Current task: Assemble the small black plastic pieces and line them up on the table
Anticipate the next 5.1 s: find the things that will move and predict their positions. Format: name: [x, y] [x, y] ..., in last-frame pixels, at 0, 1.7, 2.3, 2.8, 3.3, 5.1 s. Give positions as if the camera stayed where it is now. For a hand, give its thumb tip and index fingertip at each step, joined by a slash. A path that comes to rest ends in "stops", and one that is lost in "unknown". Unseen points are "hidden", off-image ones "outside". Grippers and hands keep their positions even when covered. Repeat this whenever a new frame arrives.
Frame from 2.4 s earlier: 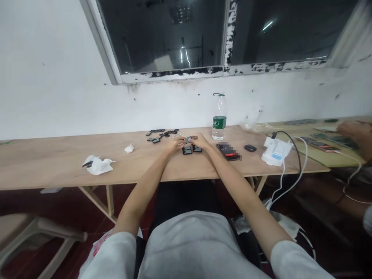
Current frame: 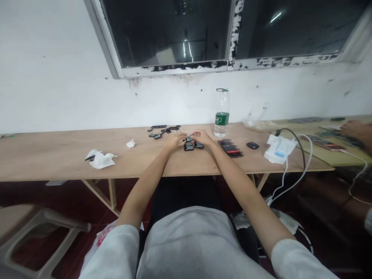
small black plastic piece with grey face: [190, 138] [199, 137] [198, 140] stops
left hand: [185, 141]/[188, 138] [176, 136]/[177, 137] unknown
right hand: [188, 137]/[191, 136] [202, 135]/[201, 135] [201, 139]/[199, 141] [199, 139]/[198, 140] [204, 138]/[201, 138] unknown

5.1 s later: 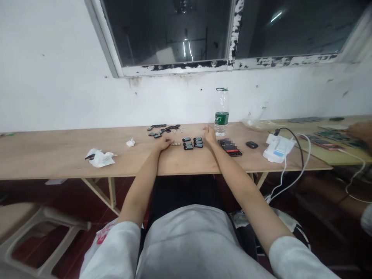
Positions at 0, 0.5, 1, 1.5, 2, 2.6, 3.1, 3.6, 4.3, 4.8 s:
small black plastic piece with grey face: [198, 139] [198, 138] [201, 137] [196, 134] [189, 136] [188, 137] [200, 136] [197, 138] stops
small black plastic piece with grey face: [198, 142] [198, 142] [198, 142] [198, 142] [198, 142] [198, 142] [198, 142] [198, 142] [198, 141] [189, 136]
left hand: [175, 141]/[173, 143] [174, 146]/[172, 142] [174, 143]/[171, 143] [180, 139]/[180, 137] [187, 139]/[188, 137] [188, 141]/[187, 134] [178, 140]/[178, 140] [176, 141]/[174, 139] [175, 144]/[173, 144] [186, 138]/[187, 136]

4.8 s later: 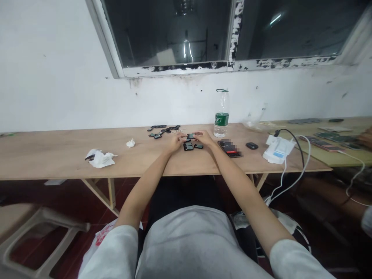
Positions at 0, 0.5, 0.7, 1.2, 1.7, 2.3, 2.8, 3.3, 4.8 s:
small black plastic piece with grey face: [189, 136] [188, 138] [188, 138] [192, 136] [197, 142] [197, 142] [197, 142] hidden hidden
small black plastic piece with grey face: [198, 146] [198, 146] [198, 146] [198, 146] [198, 146] [198, 146] [198, 146] [193, 140] [195, 142]
left hand: [186, 138]/[187, 137] [187, 138]/[187, 138] [187, 139]/[186, 135] [184, 138]/[183, 136] [177, 142]/[176, 143] [177, 141]/[175, 144] [177, 147]/[175, 146] [180, 139]/[181, 138] [182, 139]/[183, 137]
right hand: [190, 136]/[191, 134] [187, 137]/[189, 136] [187, 138]/[189, 136] [194, 136]/[193, 135] [199, 140]/[201, 138] [196, 140]/[195, 140] [198, 149]/[201, 147] [189, 139]/[194, 139] [193, 140]/[196, 140]

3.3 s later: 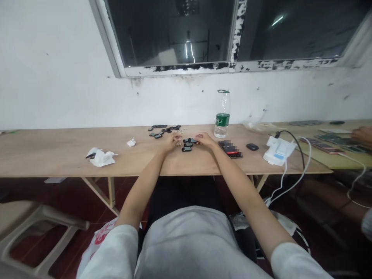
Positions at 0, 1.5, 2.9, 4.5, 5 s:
left hand: [181, 139]/[181, 138] [183, 139]/[184, 138] [180, 146]/[178, 145] [187, 144]/[188, 139] [189, 142]/[189, 145]

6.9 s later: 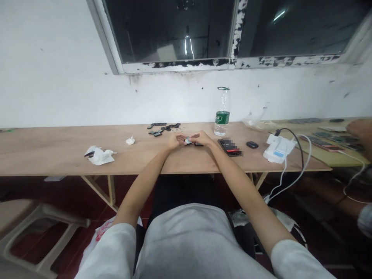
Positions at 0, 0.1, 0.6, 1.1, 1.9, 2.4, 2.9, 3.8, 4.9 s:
left hand: [187, 144]/[187, 139] [187, 145]/[187, 139] [188, 148]/[189, 143] [180, 143]/[181, 141] [182, 136]/[183, 134] [185, 137]/[185, 137] [187, 139]/[185, 136] unknown

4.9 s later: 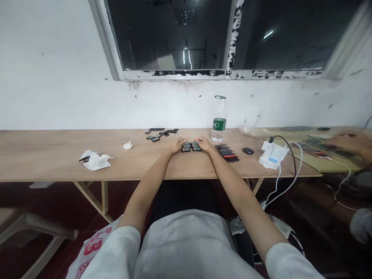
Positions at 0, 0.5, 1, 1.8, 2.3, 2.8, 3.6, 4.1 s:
left hand: [187, 141]/[188, 143] [183, 143]/[185, 144] [183, 146]/[184, 145] [188, 143]/[188, 143] [190, 143]/[193, 143] [186, 144]/[194, 141] [189, 141]/[192, 141] [180, 145]/[179, 143]

